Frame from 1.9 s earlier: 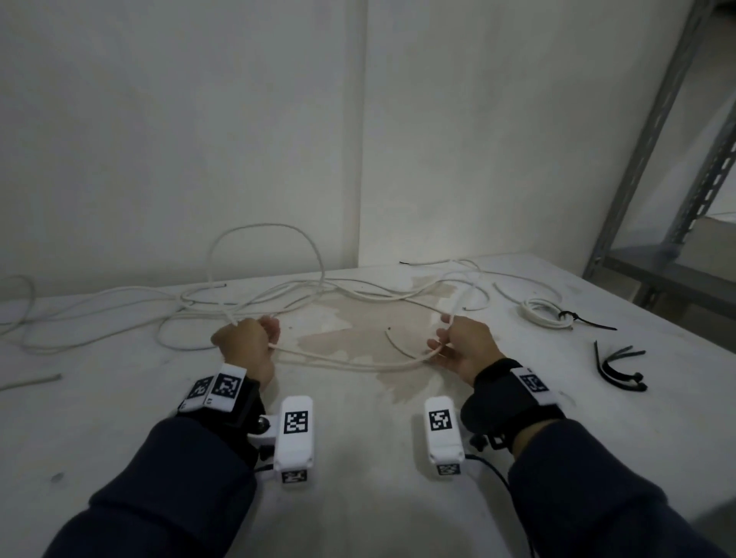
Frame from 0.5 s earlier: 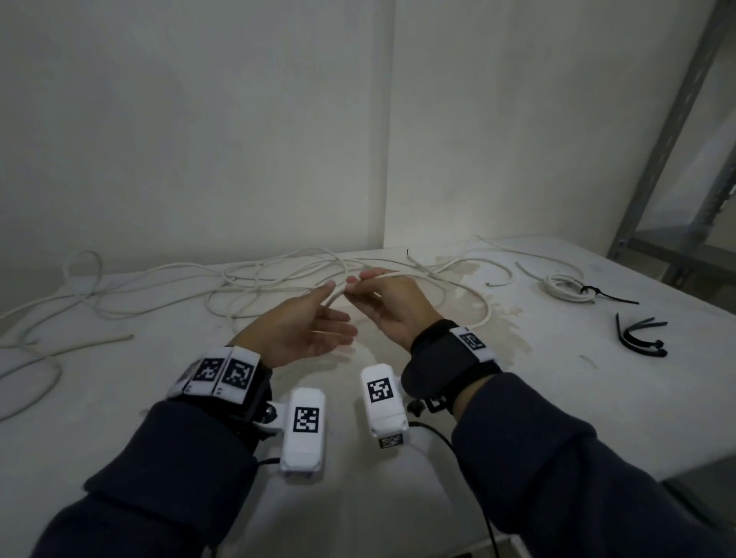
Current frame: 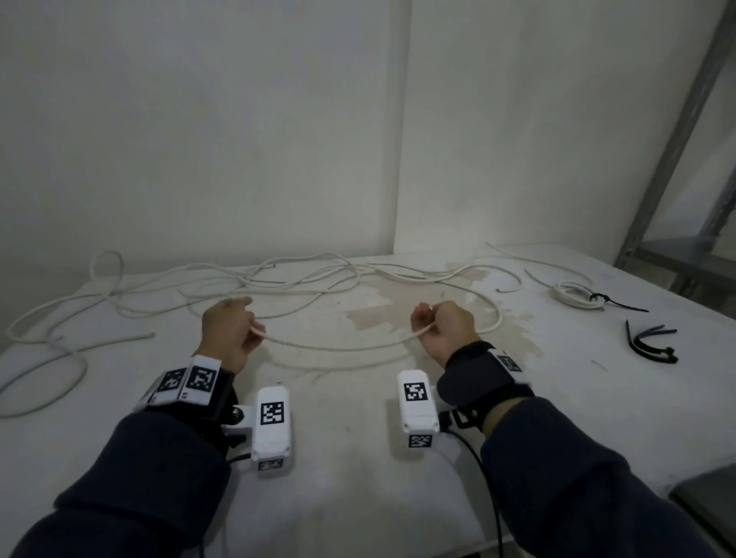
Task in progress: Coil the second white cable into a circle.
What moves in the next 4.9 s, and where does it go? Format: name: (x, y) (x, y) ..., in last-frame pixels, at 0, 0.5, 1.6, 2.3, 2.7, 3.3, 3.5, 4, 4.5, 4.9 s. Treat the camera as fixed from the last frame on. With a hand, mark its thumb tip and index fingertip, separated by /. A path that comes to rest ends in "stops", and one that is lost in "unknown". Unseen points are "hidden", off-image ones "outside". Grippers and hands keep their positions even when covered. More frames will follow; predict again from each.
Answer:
long white cable: (322, 347) (329, 379) (315, 326) (330, 358) (337, 365) (339, 358) (339, 358) (339, 330) (337, 327) (335, 359)
left hand: (246, 309)/(254, 297) (311, 325)/(309, 361) (280, 315)/(256, 319) (325, 309)/(326, 300) (355, 323)/(356, 326) (343, 319)/(343, 316) (339, 317)/(344, 313) (339, 308)/(331, 310) (319, 301)/(335, 309) (318, 296)/(335, 313)
right hand: (429, 313)/(428, 300) (422, 303)/(426, 283) (388, 303)/(387, 290) (355, 315)/(365, 296) (365, 292)/(363, 288) (347, 338)/(342, 302) (355, 353)/(338, 305) (358, 297)/(352, 299) (366, 296)/(358, 299) (351, 316)/(335, 317)

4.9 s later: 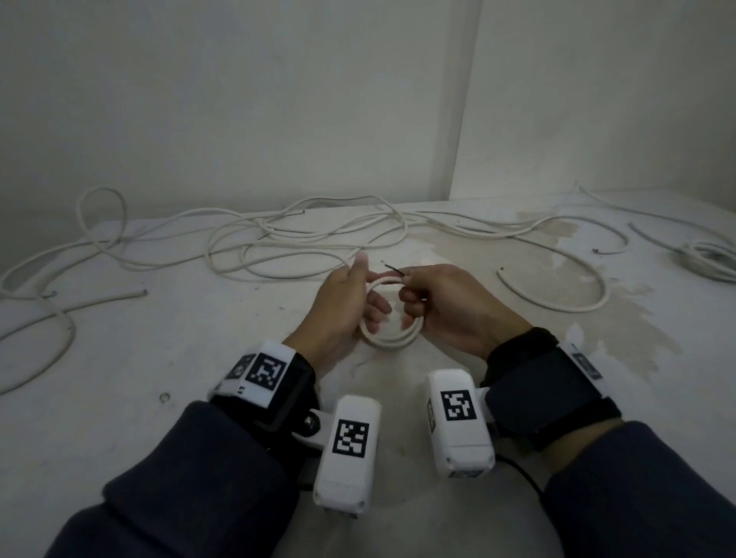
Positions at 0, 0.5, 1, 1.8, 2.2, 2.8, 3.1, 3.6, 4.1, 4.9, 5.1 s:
long white cable: (379, 338) (378, 351) (390, 321) (395, 274) (408, 284) (396, 331) (387, 334) (388, 335) (397, 320) (404, 264) (402, 259)
left hand: (358, 253)/(380, 276) (400, 271)/(394, 307) (416, 256)/(404, 273) (379, 289)/(363, 307) (383, 282)/(375, 244) (386, 266)/(408, 269) (376, 257)/(399, 274) (415, 262)/(408, 285) (407, 244)/(411, 262) (382, 239)/(381, 271) (393, 271)/(383, 312)
right hand: (402, 282)/(381, 283) (392, 298)/(370, 244) (396, 279)/(400, 280) (436, 232)/(436, 245) (441, 243)/(436, 251) (400, 277)/(391, 286) (392, 280)/(385, 242) (393, 276)/(390, 277) (398, 265)/(413, 283) (453, 213)/(452, 236) (460, 206)/(455, 227)

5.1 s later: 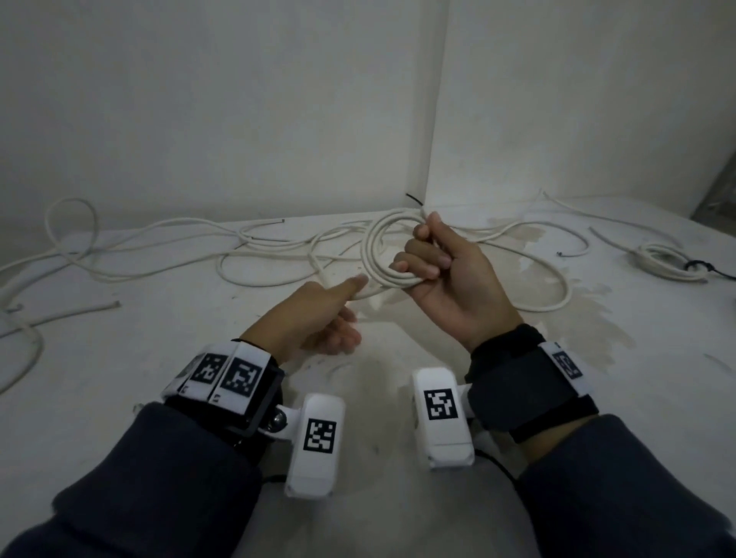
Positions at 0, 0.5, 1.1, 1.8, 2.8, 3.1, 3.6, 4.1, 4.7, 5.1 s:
long white cable: (375, 265) (358, 291) (364, 326) (366, 330) (370, 303) (369, 304) (352, 306) (365, 255) (364, 283) (362, 291)
left hand: (367, 277)/(358, 317) (349, 252)/(359, 230) (355, 258)/(380, 262) (375, 248)/(361, 277) (368, 254)/(377, 259) (363, 245)/(377, 249) (347, 222)/(367, 234) (385, 294)/(390, 331) (350, 250)/(360, 238) (346, 248)/(369, 237)
right hand: (427, 214)/(422, 234) (394, 244)/(400, 255) (374, 258)/(377, 266) (368, 288)/(367, 242) (381, 280)/(397, 282) (365, 272)/(365, 260) (373, 239)/(367, 262) (421, 214)/(413, 234) (405, 242)/(401, 240) (396, 244)/(388, 232)

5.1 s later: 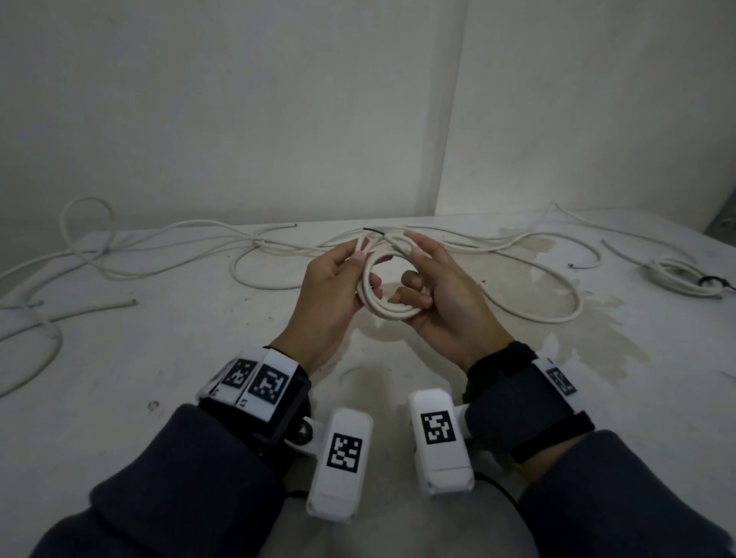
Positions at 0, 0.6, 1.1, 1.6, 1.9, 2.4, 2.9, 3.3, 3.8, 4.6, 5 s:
long white cable: (375, 297) (379, 326) (366, 343) (376, 324) (382, 321) (412, 272) (407, 274) (428, 284) (383, 308) (393, 326) (392, 308)
left hand: (361, 253)/(384, 244) (382, 270)/(388, 274) (386, 248)/(378, 293) (391, 239)/(371, 279) (371, 221)/(362, 271) (363, 266)/(352, 299) (357, 277)/(357, 267) (385, 304)/(395, 304) (371, 269)/(394, 271) (412, 271)/(364, 265) (386, 286)/(384, 259)
right hand: (410, 251)/(403, 239) (389, 264)/(391, 263) (367, 285)/(355, 256) (373, 281)/(378, 290) (380, 256)/(372, 280) (460, 228)/(453, 247) (457, 228)/(447, 246) (477, 243)/(467, 258) (419, 250)/(420, 282) (413, 246)/(435, 272) (434, 249)/(455, 272)

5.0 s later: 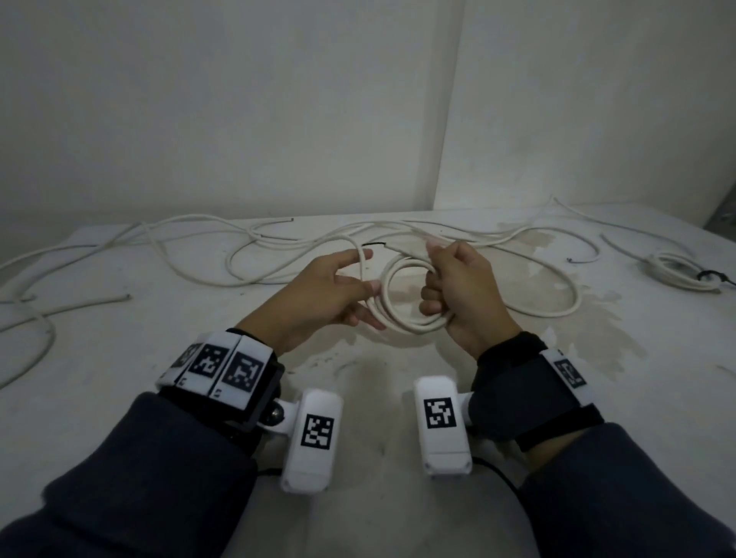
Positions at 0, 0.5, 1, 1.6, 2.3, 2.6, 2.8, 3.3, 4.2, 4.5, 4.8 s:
long white cable: (388, 303) (383, 328) (363, 339) (364, 316) (383, 301) (381, 297) (371, 299) (369, 324) (357, 309) (406, 267) (387, 278)
left hand: (382, 280)/(380, 252) (394, 253)/(388, 297) (379, 265)/(362, 291) (370, 234)/(359, 243) (353, 242)/(356, 254) (360, 250)/(360, 262) (346, 240)/(346, 259) (353, 226)/(344, 283) (338, 212)/(358, 263) (381, 293)/(371, 348) (353, 279)/(348, 269)
right hand: (431, 243)/(451, 265) (401, 241)/(426, 264) (367, 307)/(355, 240) (370, 278)/(392, 264) (392, 246)/(362, 273) (410, 238)/(382, 254) (388, 257)/(357, 271) (358, 309)/(349, 307) (383, 253)/(390, 274) (454, 226)/(449, 246) (431, 231)/(423, 253)

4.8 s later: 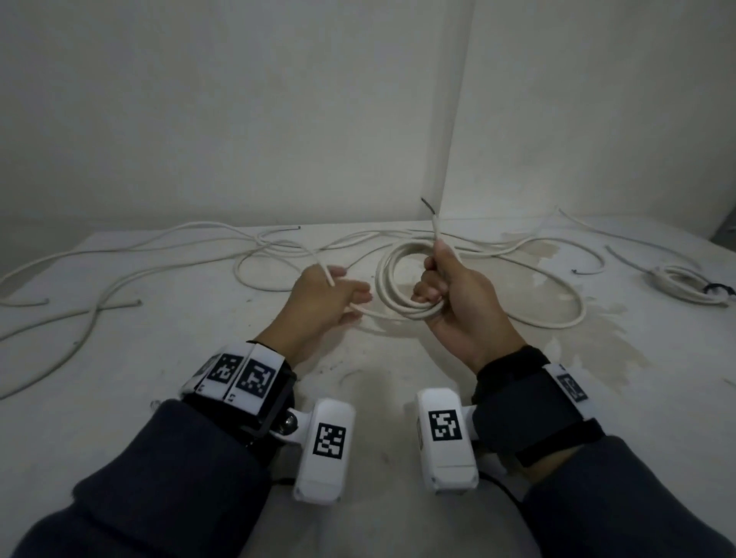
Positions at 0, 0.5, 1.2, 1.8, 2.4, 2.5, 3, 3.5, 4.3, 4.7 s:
long white cable: (392, 288) (368, 307) (374, 341) (374, 326) (368, 329) (372, 330) (414, 282) (406, 283) (365, 312) (367, 331)
left hand: (359, 288)/(354, 278) (366, 254)/(390, 250) (379, 279)/(374, 288) (373, 259)/(372, 277) (348, 267)/(363, 278) (355, 270)/(370, 277) (365, 262)/(376, 285) (364, 283)/(368, 296) (363, 256)/(379, 252) (367, 255)/(395, 267)
right hand: (436, 241)/(429, 263) (399, 254)/(401, 284) (379, 308)/(379, 228) (376, 290)/(398, 288) (368, 278)/(352, 284) (372, 281)/(353, 281) (448, 261)/(437, 261) (438, 265)/(426, 263) (393, 278)/(381, 286) (384, 283)/(379, 286)

